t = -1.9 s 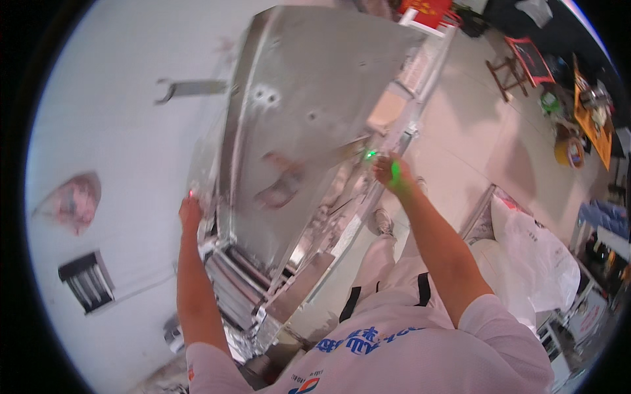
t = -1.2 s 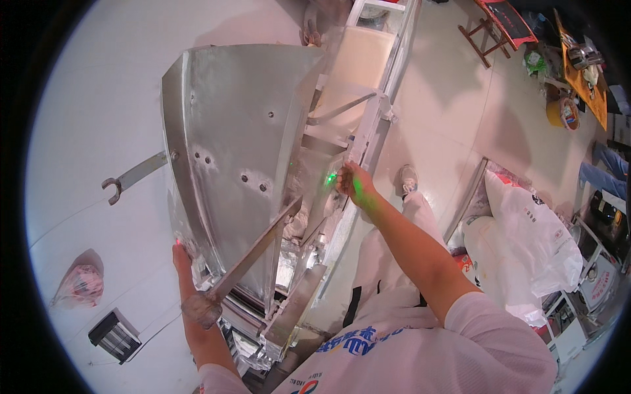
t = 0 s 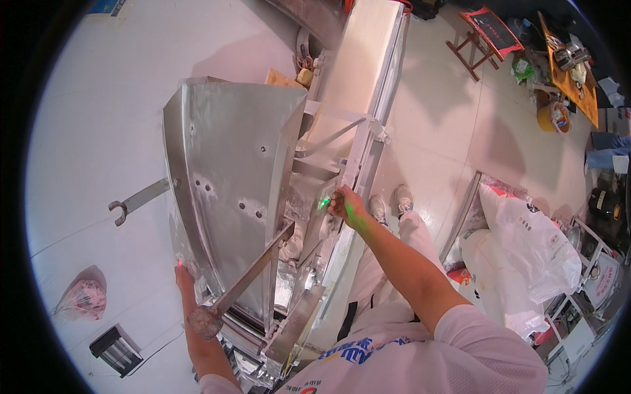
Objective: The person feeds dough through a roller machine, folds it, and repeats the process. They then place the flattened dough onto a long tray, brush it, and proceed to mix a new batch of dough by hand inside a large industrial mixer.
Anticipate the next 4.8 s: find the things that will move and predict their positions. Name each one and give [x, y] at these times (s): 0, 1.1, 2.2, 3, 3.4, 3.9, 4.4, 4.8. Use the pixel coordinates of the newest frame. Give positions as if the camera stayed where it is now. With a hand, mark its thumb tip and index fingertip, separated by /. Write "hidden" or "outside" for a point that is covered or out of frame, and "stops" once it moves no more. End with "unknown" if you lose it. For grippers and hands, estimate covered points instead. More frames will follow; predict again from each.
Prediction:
left hand: [181, 264]/[185, 268] [181, 264]/[185, 270] [180, 264]/[183, 268] [185, 260]/[183, 259] stops
right hand: [339, 186]/[335, 196] [338, 188]/[334, 197] [346, 191]/[342, 196] [465, 241]/[460, 247] [457, 233]/[451, 240] [453, 237]/[448, 243] stops

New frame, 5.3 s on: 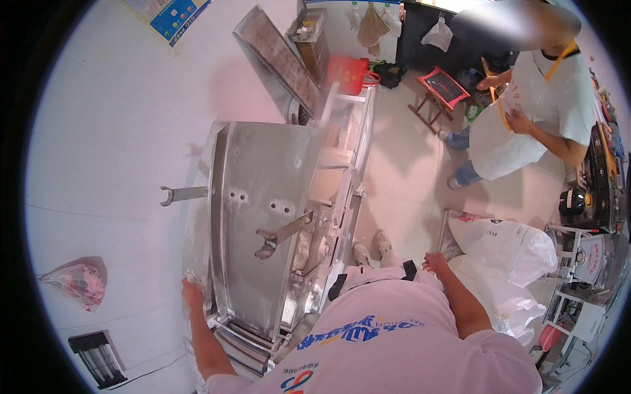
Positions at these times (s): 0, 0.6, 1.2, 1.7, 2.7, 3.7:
long metal tray of dough sheets: [337, 150] [337, 150] [337, 150] [337, 150] [337, 150] [354, 145]
left hand: [190, 281]/[187, 279] [189, 280]/[190, 284] [146, 290]/[153, 297] [363, 175]/[360, 178] [376, 137]/[375, 139] [397, 109]/[399, 110]
right hand: [426, 251]/[422, 259] [426, 255]/[424, 260] [439, 240]/[438, 245] [456, 189]/[454, 194] [455, 116]/[456, 122] [354, 77]/[352, 78]

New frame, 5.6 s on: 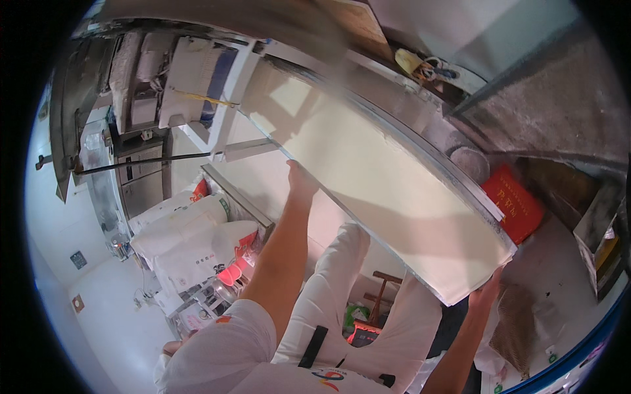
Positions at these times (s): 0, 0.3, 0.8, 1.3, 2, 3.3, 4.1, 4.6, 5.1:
long metal tray of dough sheets: [370, 177] [378, 177] [383, 184] [411, 221] [439, 291] [170, 226] [141, 163] [133, 161] [135, 168]
left hand: [290, 158]/[308, 150] [289, 160]/[306, 152] [295, 169]/[311, 160] [319, 206]/[339, 200] [348, 297]/[369, 285] [144, 281]/[144, 271] [118, 208]/[120, 202] [118, 197]/[121, 192] [118, 196]/[120, 191]
right hand: [501, 267]/[495, 256] [531, 245]/[517, 235] [532, 261]/[523, 253] [552, 328]/[546, 320] unknown

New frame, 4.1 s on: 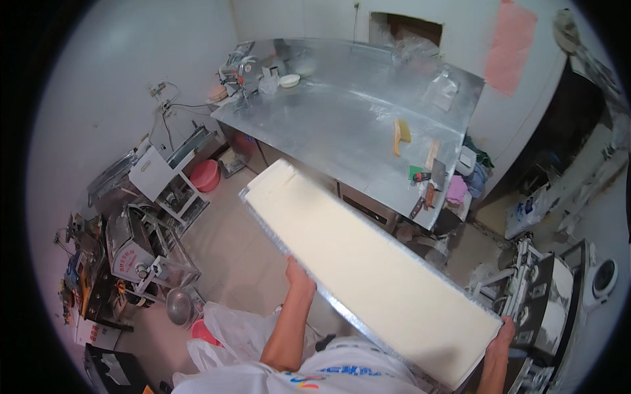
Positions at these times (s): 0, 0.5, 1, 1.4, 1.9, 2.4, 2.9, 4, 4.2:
long metal tray of dough sheets: [365, 271] [369, 171] [362, 141] [364, 148] [369, 148] [372, 145] [278, 101] stops
wooden hand brush with yellow bristles: [401, 135] [401, 135] [401, 135] [401, 135] [403, 130] [403, 115] [403, 115] hidden hidden
left hand: [290, 255]/[302, 250] [315, 165]/[324, 167] [318, 134]/[326, 139] [381, 111]/[375, 111] [400, 120]/[396, 123] [346, 117]/[345, 121] [306, 182]/[304, 187] [211, 213]/[214, 215] [193, 234]/[196, 236]
right hand: [504, 316]/[500, 316] [488, 210]/[482, 212] [455, 164]/[450, 167] [452, 153]/[447, 156] [451, 157]/[446, 161] [451, 145]/[448, 154] [461, 146]/[462, 145] [249, 157]/[250, 158] [202, 173]/[203, 175]

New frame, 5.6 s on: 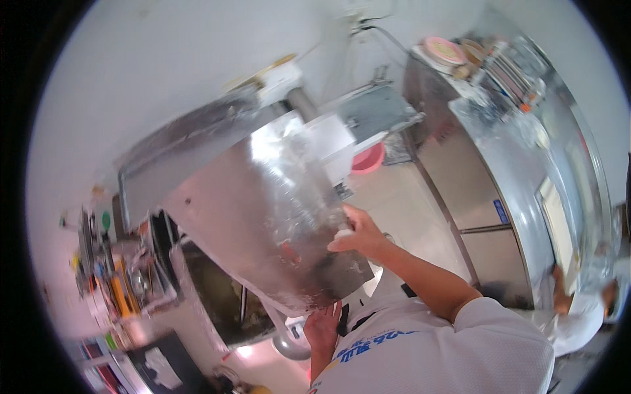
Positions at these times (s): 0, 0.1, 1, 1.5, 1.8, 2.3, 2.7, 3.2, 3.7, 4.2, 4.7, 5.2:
steel mixer lid: [271, 217] [310, 183] [481, 147] [473, 134] [475, 130] [481, 135] stops
lump of crumbly dough: hidden hidden hidden hidden hidden [232, 267] [232, 267] [250, 270] [266, 272] [263, 259] [263, 265] [230, 273]
left hand: [318, 313]/[319, 305] [332, 298]/[332, 287] [401, 186]/[400, 188] [384, 190]/[383, 192] [384, 267]/[388, 269] [360, 312]/[363, 309] [273, 341]/[278, 338] [254, 331]/[259, 333] [254, 332]/[258, 334] [256, 331]/[260, 335] [257, 331]/[261, 334] [252, 333]/[253, 339]
right hand: [334, 245]/[330, 216] [386, 221]/[380, 194] [497, 157]/[496, 163] [488, 151]/[483, 153] [485, 151]/[480, 165] [375, 197]/[378, 200] [249, 268]/[244, 267] [253, 276]/[247, 285] [255, 270]/[247, 278] [236, 257]/[225, 261] [248, 268]/[237, 271] [225, 271]/[211, 271]

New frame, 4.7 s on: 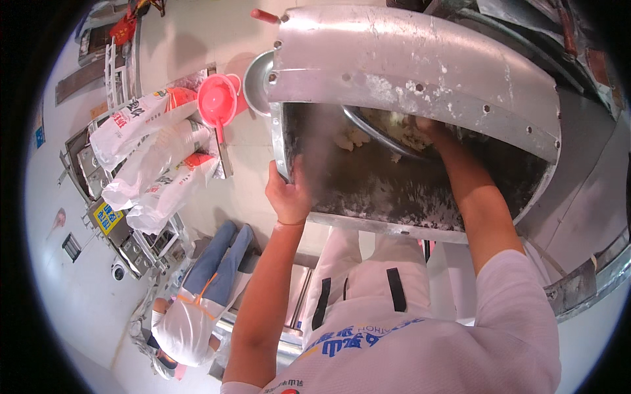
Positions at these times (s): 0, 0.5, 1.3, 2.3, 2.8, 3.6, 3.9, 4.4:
lump of crumbly dough: [404, 128] [430, 119] [408, 190] [497, 313] [492, 313] hidden hidden hidden
left hand: [299, 160]/[290, 159] [297, 161]/[283, 157] [398, 167]/[419, 161] [517, 327]/[510, 313] [498, 323]/[513, 310] [484, 338]/[493, 336] [444, 313]/[442, 310] [332, 277]/[323, 275]
right hand: [414, 109]/[420, 89] [440, 132]/[458, 102] [424, 236]/[453, 202] [489, 330]/[503, 329] [481, 332]/[487, 329] [500, 341]/[510, 342] [471, 352]/[494, 344] [336, 314]/[347, 301]

